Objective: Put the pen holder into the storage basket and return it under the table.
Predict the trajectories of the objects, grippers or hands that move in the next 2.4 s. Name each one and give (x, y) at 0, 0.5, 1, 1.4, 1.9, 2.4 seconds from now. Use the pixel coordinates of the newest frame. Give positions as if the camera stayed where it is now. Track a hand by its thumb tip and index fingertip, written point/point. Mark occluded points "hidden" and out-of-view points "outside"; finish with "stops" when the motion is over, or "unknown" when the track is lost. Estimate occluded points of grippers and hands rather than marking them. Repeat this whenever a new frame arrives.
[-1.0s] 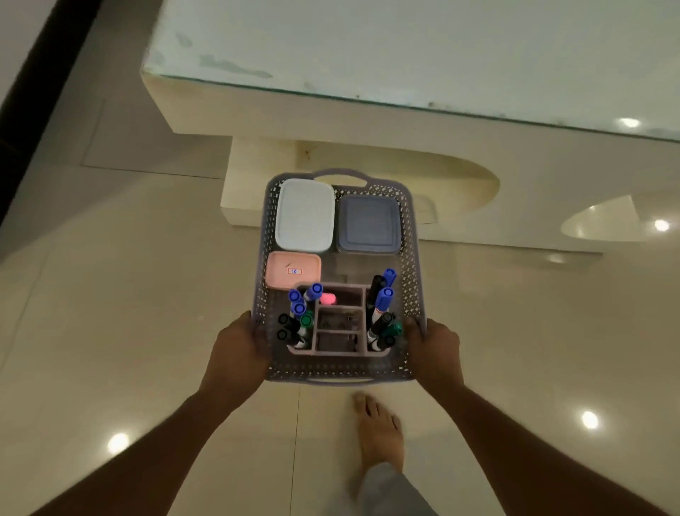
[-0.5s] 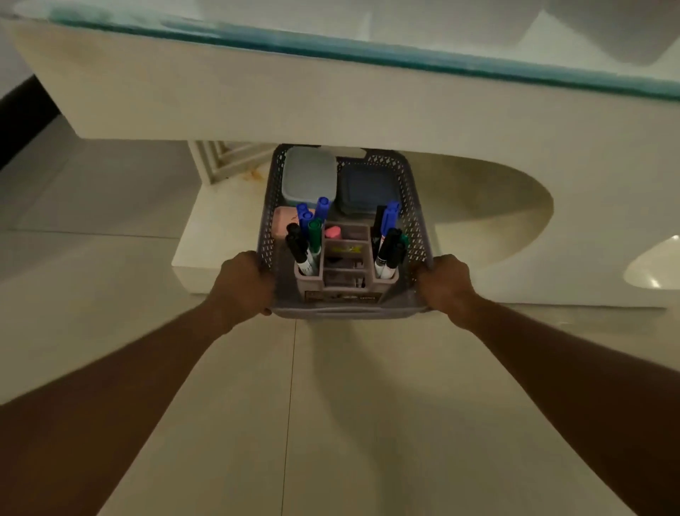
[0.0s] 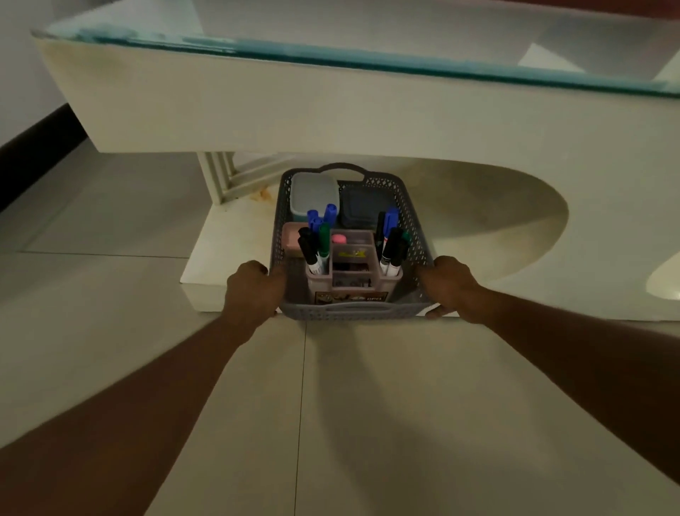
gray perforated storage basket with contents: (348, 243) (354, 237) (346, 207) stops
left hand: (281, 260)/(271, 275) (310, 294)/(294, 259) (293, 245)/(282, 220) (292, 241)/(282, 202) (298, 243)/(277, 196) (302, 280)/(285, 229)
right hand: (414, 273)/(421, 277) (416, 293)/(418, 275) (402, 251)/(402, 237) (401, 248)/(403, 231) (396, 250)/(402, 231) (403, 276)/(416, 232)

